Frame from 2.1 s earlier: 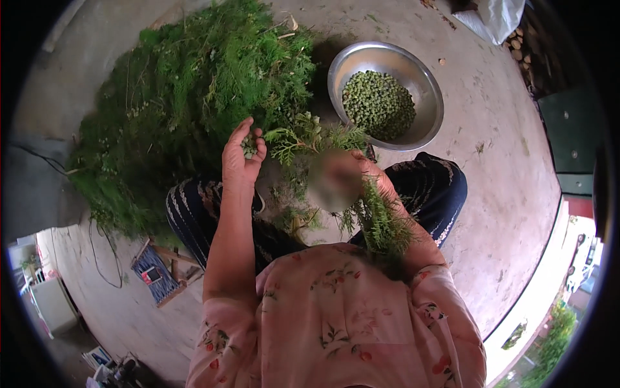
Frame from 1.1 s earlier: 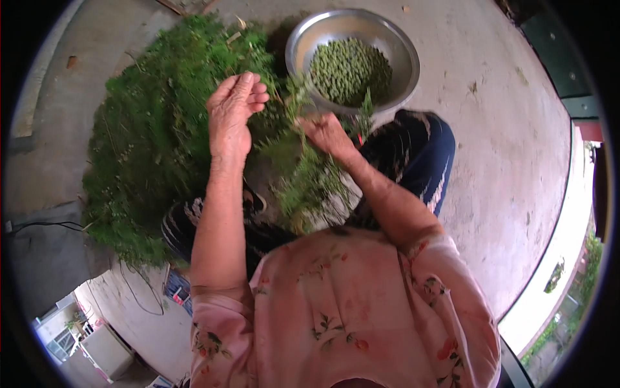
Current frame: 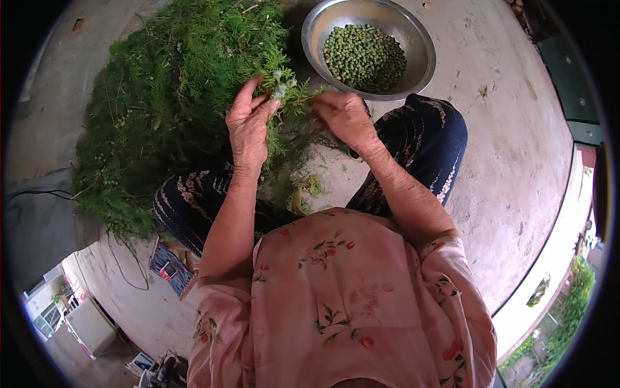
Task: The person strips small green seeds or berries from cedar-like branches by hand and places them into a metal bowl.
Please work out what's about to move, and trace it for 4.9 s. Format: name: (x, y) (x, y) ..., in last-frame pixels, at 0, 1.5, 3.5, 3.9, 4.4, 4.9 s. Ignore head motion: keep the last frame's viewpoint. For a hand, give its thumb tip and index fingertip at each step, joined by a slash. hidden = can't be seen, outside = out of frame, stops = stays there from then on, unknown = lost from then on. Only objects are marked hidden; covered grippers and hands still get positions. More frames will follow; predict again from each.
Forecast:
leafy cedar sprig with a thin stem: (289, 131) (295, 147) (294, 144) (291, 142) (292, 151) (287, 144)
left hand: (278, 102)/(262, 77) (304, 123)/(299, 112) (285, 117)/(278, 106) (278, 114)/(268, 105) (279, 113)/(279, 115) (265, 110)/(267, 111)
right hand: (317, 106)/(314, 105) (303, 100)/(306, 90) (289, 131)/(291, 117) (305, 107)/(305, 105) (287, 132)/(291, 120) (301, 107)/(300, 104)

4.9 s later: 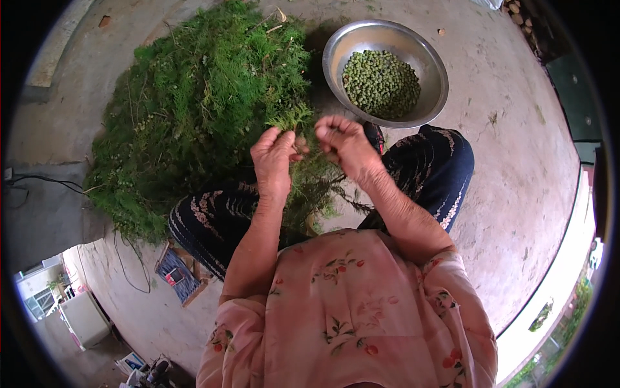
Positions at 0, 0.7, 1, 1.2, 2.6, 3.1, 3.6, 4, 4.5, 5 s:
leafy cedar sprig with a thin stem: (306, 165) (278, 149) (280, 139) (279, 136) (312, 165) (321, 166) (329, 156) (342, 144) (329, 127) (334, 139)
left hand: (288, 131)/(290, 132) (231, 107)/(234, 105) (205, 101)/(212, 100) (212, 97)/(219, 96) (325, 123)/(322, 117) (325, 116)/(327, 109) (336, 94)/(338, 92) (360, 86)/(356, 82) (348, 76)/(347, 80) (381, 57)/(380, 58)
right hand: (322, 131)/(321, 127) (415, 90)/(413, 83) (388, 103)/(394, 84) (399, 96)/(398, 67) (363, 150)/(356, 144) (365, 159)/(359, 152) (369, 162)/(366, 152) (371, 158)/(374, 154) (354, 144)/(359, 142) (365, 153)/(366, 150)

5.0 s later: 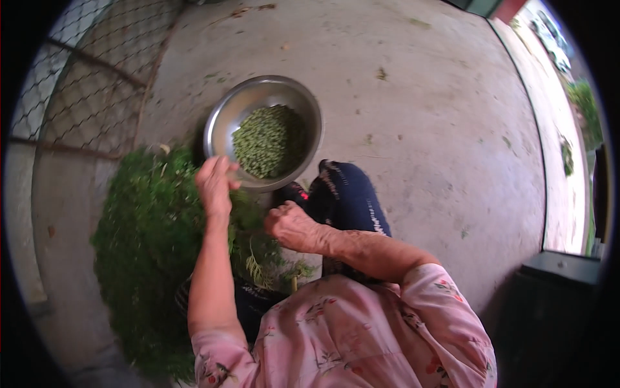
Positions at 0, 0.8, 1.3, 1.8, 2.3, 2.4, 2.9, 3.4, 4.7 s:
leafy cedar sprig with a thin stem: (252, 242) (447, 18) hidden hidden hidden hidden hidden hidden hidden
left hand: (228, 158)/(231, 156) (206, 187)/(200, 172) (211, 194)/(215, 193) (194, 244)/(195, 238) (158, 276)/(161, 270) (160, 281)/(164, 275) (161, 303)/(164, 295) (161, 296)/(166, 290) (164, 291)/(170, 286)
right hand: (282, 233)/(281, 229) (457, 91)/(456, 92) (492, 161)/(491, 158) (289, 151)/(285, 147) (273, 223)/(273, 223) (280, 227)/(280, 227) (289, 244)/(284, 237) (273, 199)/(272, 197) (277, 220)/(271, 217)

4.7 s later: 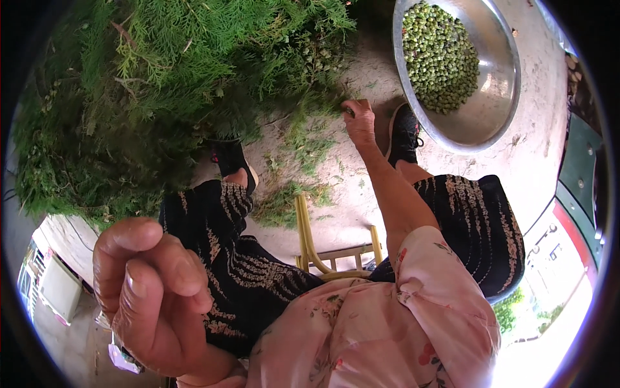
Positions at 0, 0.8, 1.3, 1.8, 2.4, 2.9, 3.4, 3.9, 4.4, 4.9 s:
bushy cedar branch with pale green cones: (308, 68) (308, 68) (308, 68) (308, 68) (311, 77) (361, 36) (73, 41) hidden hidden hidden
left hand: (119, 270)/(137, 217) (112, 276)/(139, 226) (89, 229)/(106, 174) (74, 230)/(78, 189) (44, 235)/(45, 198) (146, 148)/(166, 116) unknown
right hand: (345, 113)/(344, 105) (311, 158)/(310, 151) (342, 122)/(344, 113) (411, 82)/(417, 72) (299, 109)/(296, 113) (322, 137)/(316, 138) (177, 243)/(178, 249) (394, 128)/(353, 65) unknown

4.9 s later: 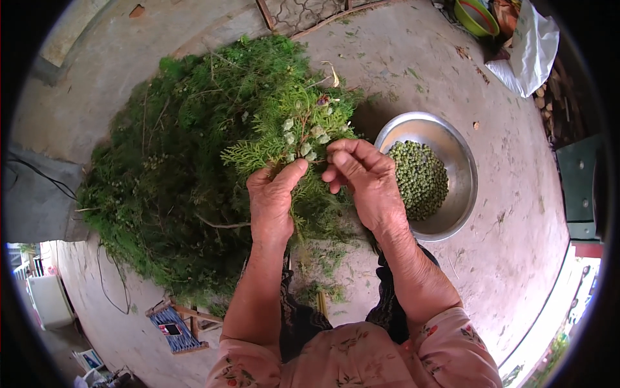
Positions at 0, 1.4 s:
bushy cedar branch with pale green cones: (295, 150) (312, 154)
left hand: (301, 162)/(300, 160) (320, 174)/(317, 173)
right hand: (338, 155)/(331, 150) (322, 173)/(320, 159)

